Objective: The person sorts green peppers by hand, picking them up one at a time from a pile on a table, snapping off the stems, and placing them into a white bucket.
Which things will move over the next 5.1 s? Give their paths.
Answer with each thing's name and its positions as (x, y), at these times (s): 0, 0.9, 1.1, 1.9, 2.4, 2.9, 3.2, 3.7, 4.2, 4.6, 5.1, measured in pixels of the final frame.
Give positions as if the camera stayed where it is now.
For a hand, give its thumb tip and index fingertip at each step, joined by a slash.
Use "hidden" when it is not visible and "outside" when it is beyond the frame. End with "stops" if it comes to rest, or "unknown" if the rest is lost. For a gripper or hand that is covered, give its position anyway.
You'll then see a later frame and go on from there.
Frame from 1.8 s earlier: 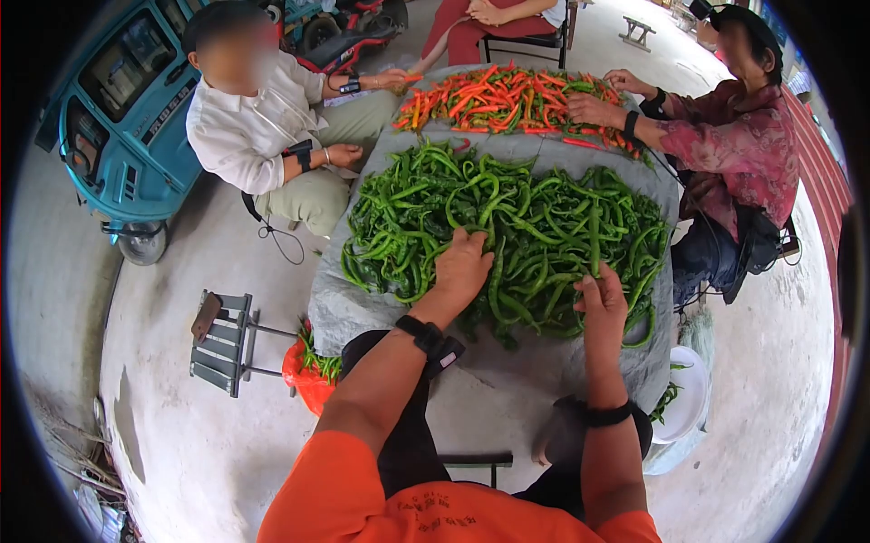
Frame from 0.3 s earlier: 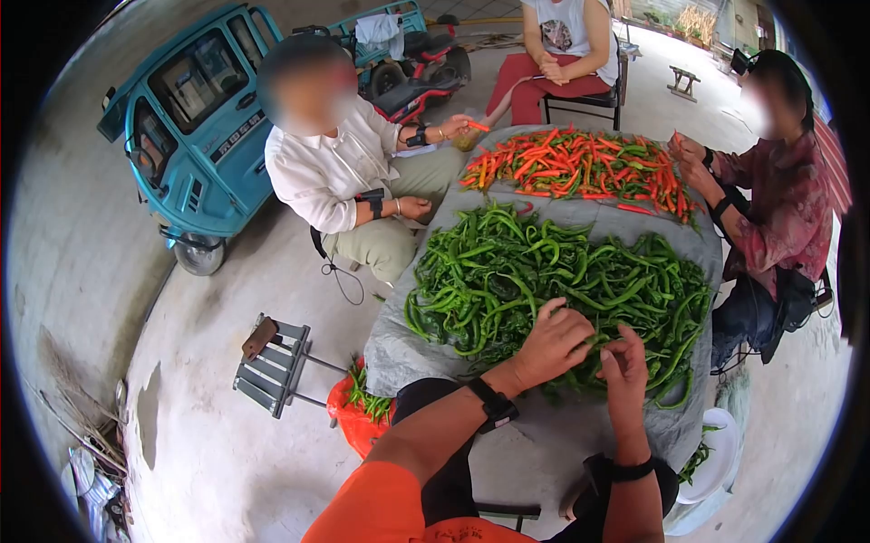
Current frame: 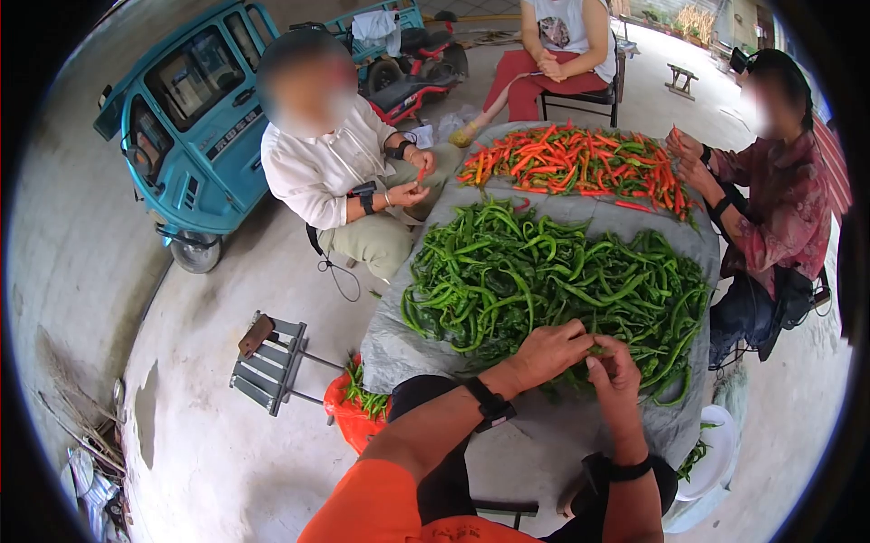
long light green pepper: hidden hidden hidden (576, 265) (574, 275) (610, 317) (619, 340) (602, 319) (589, 314) hidden hidden
left hand: (582, 357)/(588, 340) (538, 302)/(542, 291) (532, 310)/(539, 294) (546, 303)/(551, 286) (569, 322)/(582, 306) (581, 353)/(602, 346) (593, 369)/(606, 360) (575, 326)/(575, 314) (547, 302)/(540, 275) (571, 325)/(576, 302) (575, 329)/(585, 316)
right hand: (594, 359)/(598, 342) (674, 341)/(669, 338) (653, 339)/(656, 326) (642, 347)/(642, 334) (630, 347)/(627, 337) (628, 341)/(622, 324) (650, 335)/(644, 315) (635, 341)/(636, 330) (645, 337)/(643, 328) (588, 359)/(581, 350) (601, 353)/(595, 356)

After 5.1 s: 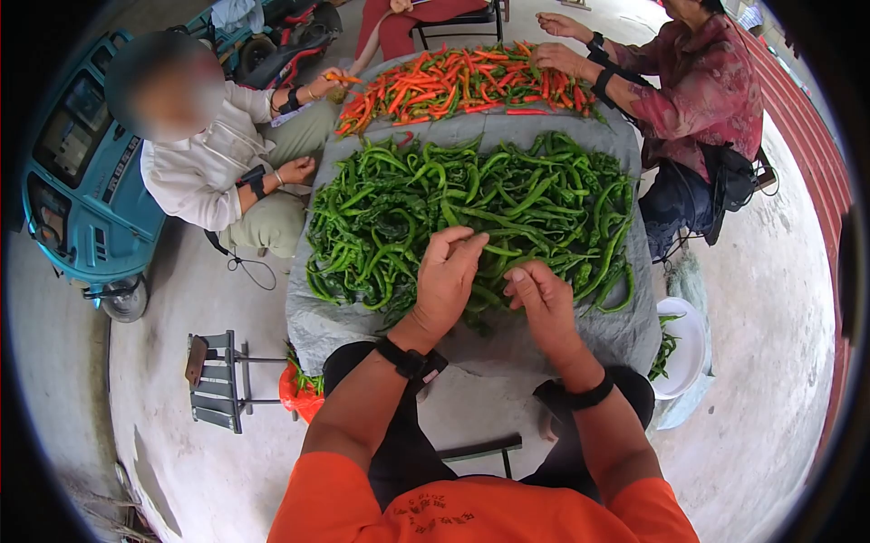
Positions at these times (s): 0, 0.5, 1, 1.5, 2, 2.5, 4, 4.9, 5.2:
thick green pepper: hidden hidden hidden hidden (435, 170) (482, 206) (465, 330) (484, 315) (556, 251)
left hand: (477, 255)/(483, 237) (444, 239)/(446, 227) (448, 225)/(452, 211) (473, 208)/(463, 190) (467, 201)/(456, 192) (467, 227)/(459, 218) (461, 328)/(468, 317) (469, 307)/(475, 313) (460, 304)/(469, 310)
right hand: (515, 274)/(509, 279) (516, 276)/(512, 280) (520, 282)/(518, 284) (549, 288)/(549, 287) (571, 285)/(570, 284) (576, 294)/(574, 289) (563, 261)/(555, 249) (508, 301)/(510, 294) (580, 243)/(578, 241)

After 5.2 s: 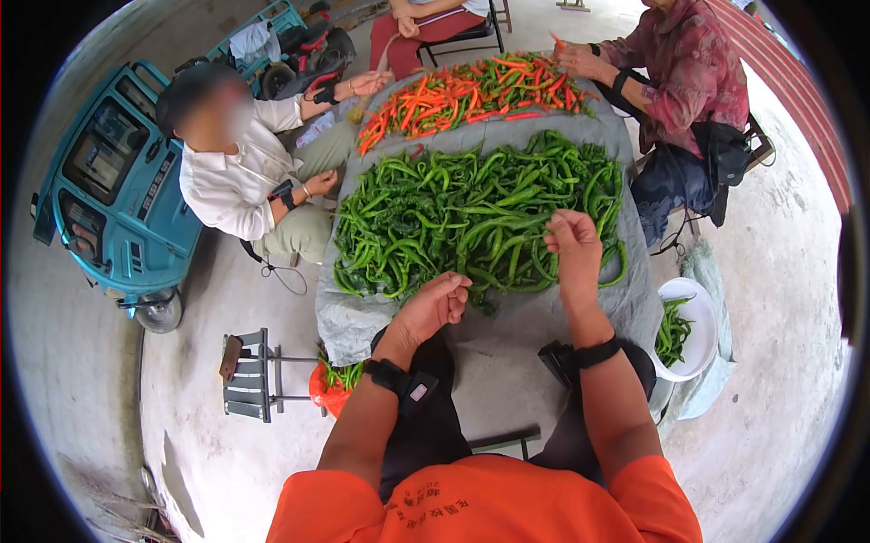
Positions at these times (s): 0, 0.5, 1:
right hand: (556, 217)/(555, 215) (533, 243)/(535, 233) (513, 262)/(511, 255)

